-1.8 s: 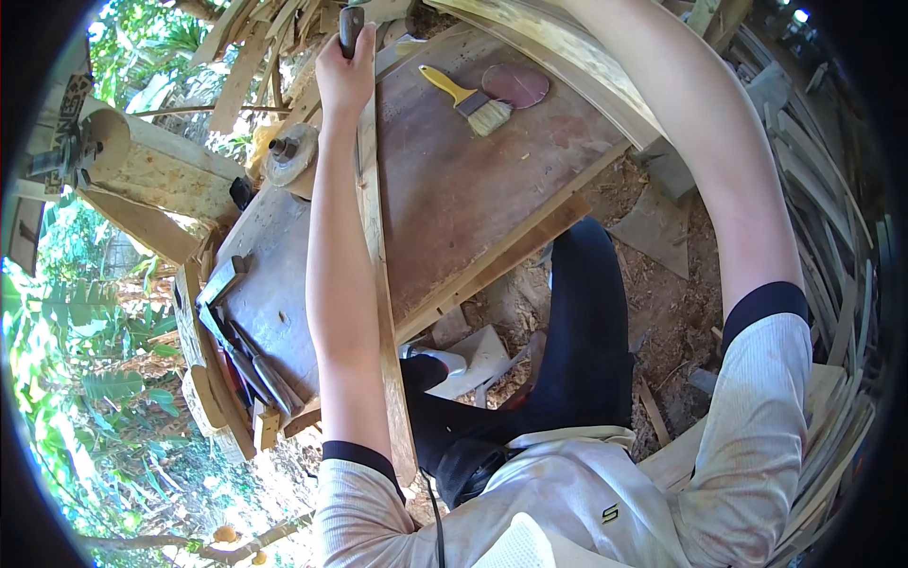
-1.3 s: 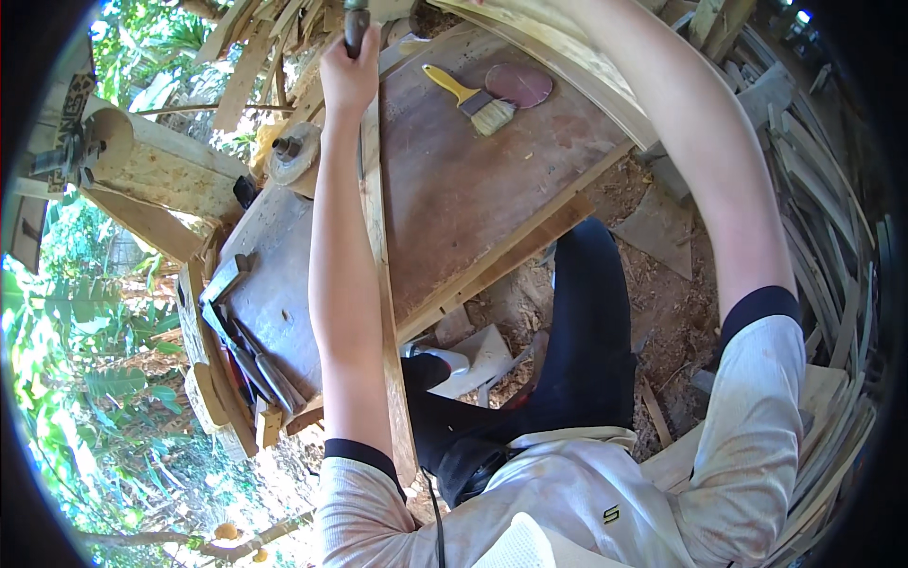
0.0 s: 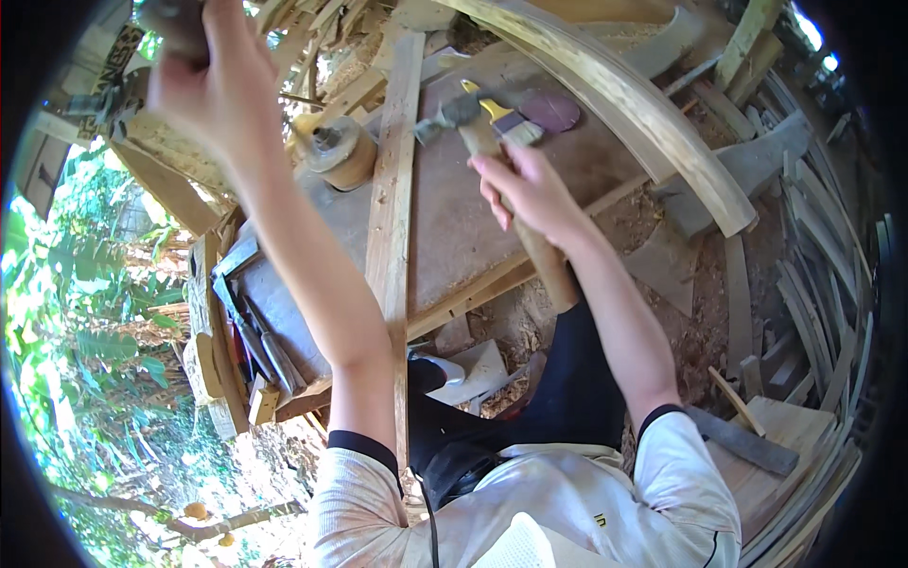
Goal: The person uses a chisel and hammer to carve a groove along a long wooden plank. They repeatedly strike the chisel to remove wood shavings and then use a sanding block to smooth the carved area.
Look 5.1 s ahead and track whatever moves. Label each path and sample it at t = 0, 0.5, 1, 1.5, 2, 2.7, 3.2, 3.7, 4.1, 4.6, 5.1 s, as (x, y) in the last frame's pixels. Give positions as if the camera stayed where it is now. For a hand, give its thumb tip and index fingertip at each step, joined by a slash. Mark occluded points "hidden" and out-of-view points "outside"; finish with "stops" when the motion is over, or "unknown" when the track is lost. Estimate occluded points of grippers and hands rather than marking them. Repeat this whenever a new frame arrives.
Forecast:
wooden-handled chisel: (182, 35) (364, 190) (344, 155) (375, 252) (421, 279) (411, 280) (413, 275) (415, 270) (409, 257) (412, 248) (414, 243)
claw hammer: (506, 185) (498, 192) (504, 189) (498, 192) (501, 190) (502, 193) (515, 197) (499, 400) (487, 386) (486, 339) (472, 359)
left hand: outside/(243, 24) (387, 193)/(364, 203) (355, 154)/(344, 162) (399, 228)/(374, 229) (443, 268)/(432, 276) (428, 251)/(421, 262) (430, 247)/(421, 259) (425, 241)/(418, 255) (428, 233)/(416, 246) (427, 223)/(419, 234) (430, 221)/(421, 232)
right hand: (473, 160)/(473, 172) (476, 164)/(481, 178) (479, 165)/(486, 180) (472, 168)/(482, 182) (479, 167)/(486, 182) (478, 170)/(484, 183) (503, 184)/(490, 181) (496, 381)/(487, 358) (490, 379)/(475, 353) (488, 355)/(481, 325) (483, 364)/(471, 342)

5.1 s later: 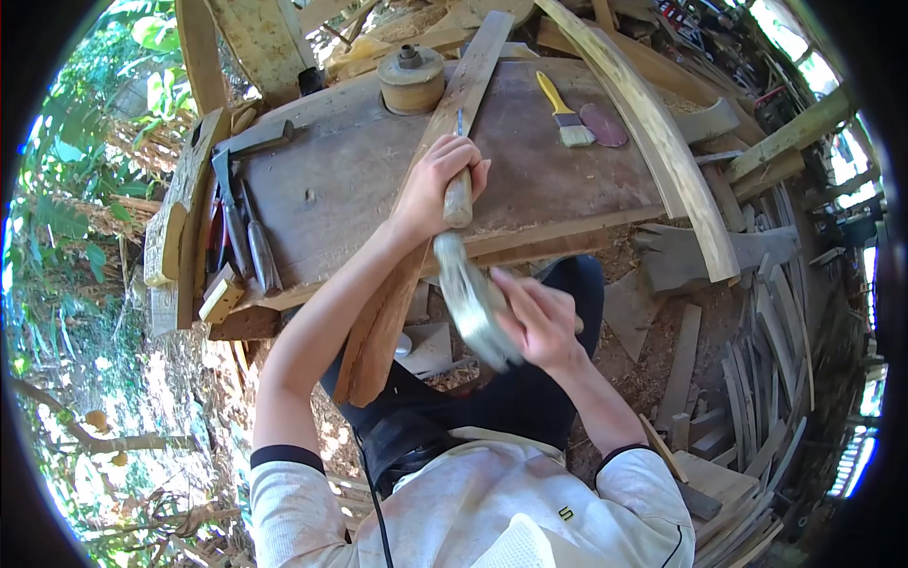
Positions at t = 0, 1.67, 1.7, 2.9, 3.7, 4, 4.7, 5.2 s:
wooden-handled chisel: (458, 182) (481, 198) (481, 199) (458, 41) (462, 51) (470, 39) (479, 16) (488, 8)
claw hammer: (485, 305) (512, 356) (511, 319) (580, 317) (576, 313) (575, 310) (576, 308) (660, 72)
left hand: (481, 168)/(471, 173) (496, 175)/(486, 185) (495, 173)/(485, 182) (491, 37)/(475, 64) outside outside/(488, 1) outside/(486, 7) (501, 5)/(488, 20)
right hand: (491, 315)/(494, 286) (513, 332)/(518, 310) (516, 325)/(520, 301) (576, 316)/(569, 304) (570, 315)/(566, 299) (569, 312)/(565, 295) (576, 304)/(567, 291) outside

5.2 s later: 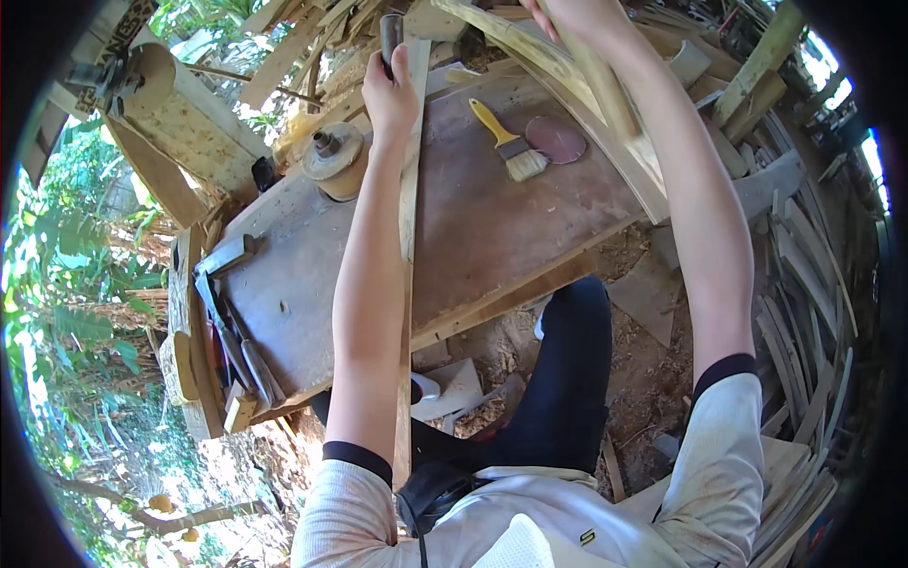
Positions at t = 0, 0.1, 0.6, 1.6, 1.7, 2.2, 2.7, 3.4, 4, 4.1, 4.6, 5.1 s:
wooden-handled chisel: (392, 54) (398, 51) (412, 52) (302, 101) (274, 84) (239, 22) (283, 313) (232, 323) stops
claw hammer: (596, 64) (569, 45) (548, 94) (499, 210) (497, 198) (496, 194) (475, 203) (356, 288) (297, 364) (297, 357) (277, 348) (284, 359)
round reddish sanding disc: (556, 139) (556, 139) (556, 139) (556, 139) (556, 139) (556, 139) (556, 139) (556, 139) (556, 139) (556, 139) (575, 182) (543, 239)
left hand: (406, 44)/(403, 61) (414, 40)/(410, 56) (421, 44)/(414, 68) (249, 92)/(265, 80) (238, 74)/(256, 59) (220, 11)/outside (323, 290)/(328, 270) (353, 414)/(345, 382) (341, 388)/(350, 373) (334, 374)/(344, 363) (320, 403)/(308, 389) (396, 464)/(348, 433)
right hand: outside outside outside (476, 162)/(475, 174) (483, 164)/(482, 175) (474, 160)/(473, 164) (458, 174)/(464, 176) (363, 263)/(372, 239) (466, 208)/(456, 179) (541, 168)/(534, 132) (551, 194)/(568, 166) (563, 252)/(556, 234)

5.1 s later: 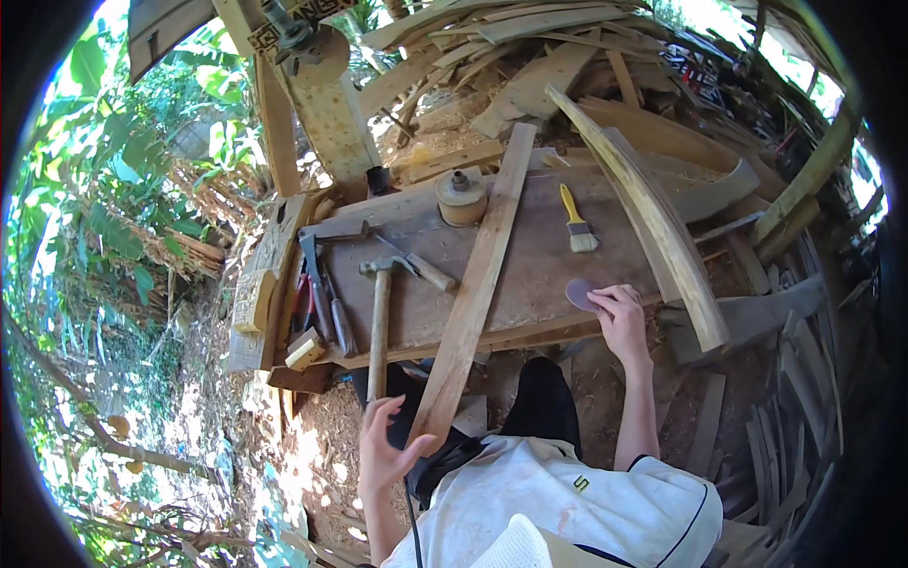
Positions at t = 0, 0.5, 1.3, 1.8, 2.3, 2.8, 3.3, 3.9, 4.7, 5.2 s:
long straight wooden plank: (480, 281) (491, 275) (506, 274) (495, 276) (505, 262) (492, 277) (493, 275) (490, 268) (493, 266) (492, 277)
round reddish sanding disc: (585, 294) (460, 338) (546, 231) (465, 318) (423, 393) (448, 341) (428, 376) (466, 300) (487, 299) (477, 313)
left hand: (431, 434)/(400, 398) (450, 425)/(423, 377) (453, 423)/(428, 395) (452, 420)/(424, 402) (437, 437)/(399, 387) (439, 441)/(408, 400) (438, 440)/(416, 415) (444, 440)/(418, 424) (442, 422)/(414, 382) (430, 429)/(409, 394)
right hand: (596, 307)/(594, 293) (466, 332)/(463, 310) (524, 254)/(517, 244) (465, 334)/(453, 320) (431, 409)/(417, 393) (444, 368)/(433, 352) (431, 396)/(421, 383) (449, 340)/(443, 328) (471, 333)/(463, 322) (479, 325)/(469, 314)

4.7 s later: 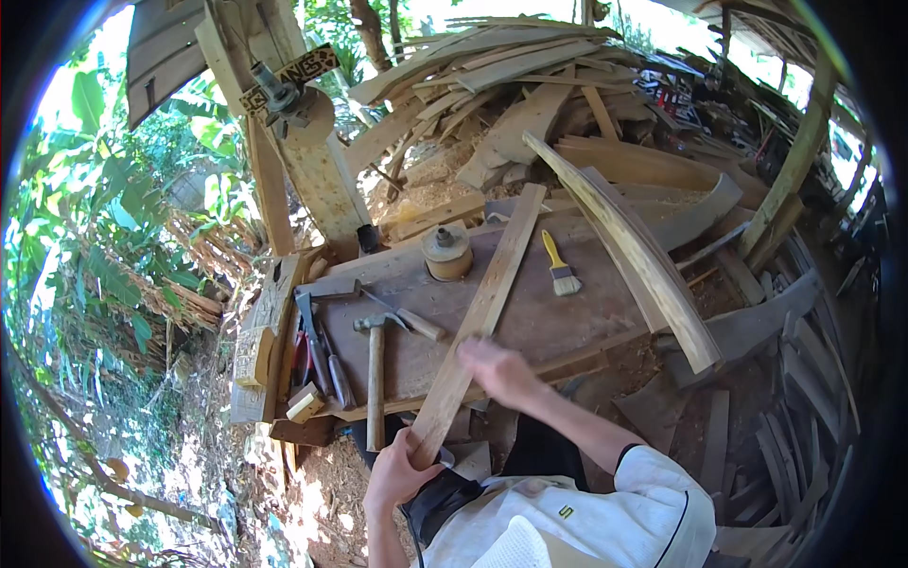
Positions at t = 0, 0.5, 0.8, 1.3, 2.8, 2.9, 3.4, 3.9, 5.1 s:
long straight wooden plank: (482, 315) (482, 326) (482, 329) (480, 338) (457, 374) (450, 378) (446, 384) (442, 386) (472, 362)
round reddish sanding disc: (478, 348) (469, 361) (466, 372) (502, 315) (518, 286) (507, 288) (524, 260) (482, 302) (486, 332)
left hand: (442, 467)/(413, 430) (431, 474)/(408, 442) (428, 484)/(407, 451) (433, 480)/(408, 444) (383, 521)/(360, 484) (381, 524)/(358, 486) (372, 528)/(349, 490) (373, 531)/(348, 493) (415, 464)/(397, 449)
right hand: (465, 381)/(457, 371) (472, 372)/(462, 363) (470, 374)/(464, 368) (487, 346)/(481, 337) (505, 304)/(499, 299) (499, 309)/(493, 306) (513, 275)/(509, 270) (481, 304)/(475, 302) (482, 345)/(476, 334)

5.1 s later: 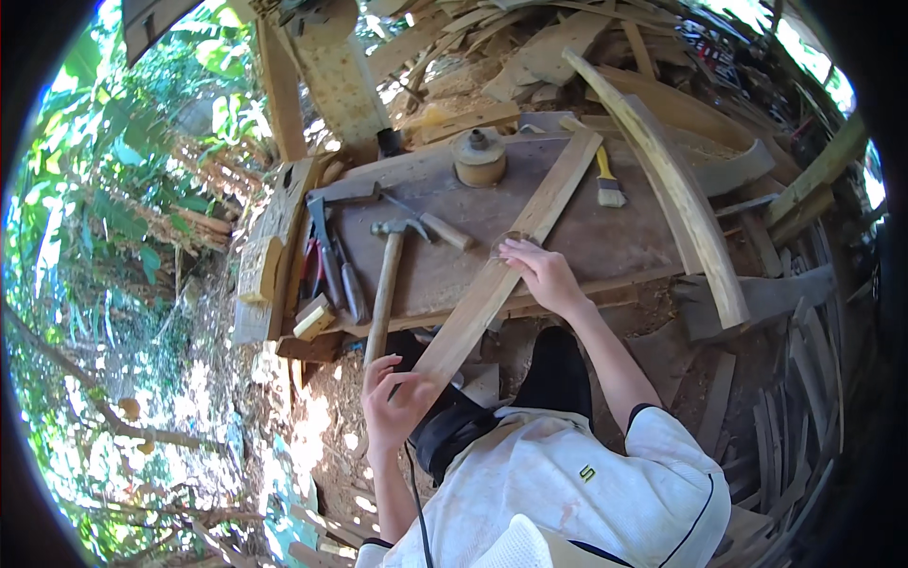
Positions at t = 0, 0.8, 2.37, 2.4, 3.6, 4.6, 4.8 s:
long straight wooden plank: (499, 278) (492, 288) (499, 270) (503, 268) (476, 292) (466, 306) (466, 312)
round reddish sanding disc: (516, 247) (518, 245) (411, 385) (415, 391) (470, 265) (470, 263) (503, 206)
left hand: (431, 388)/(413, 371) (413, 384)/(370, 384) (422, 439)/(388, 394) (424, 440)/(395, 395) (396, 415)/(420, 405) (359, 459)/(387, 456) (345, 468)/(361, 482)
right hand: (512, 260)/(506, 249) (515, 256)/(510, 246) (427, 410)/(410, 399) (426, 415)/(409, 407) (463, 312)/(451, 295) (477, 273)/(466, 266) (500, 232)/(490, 221)

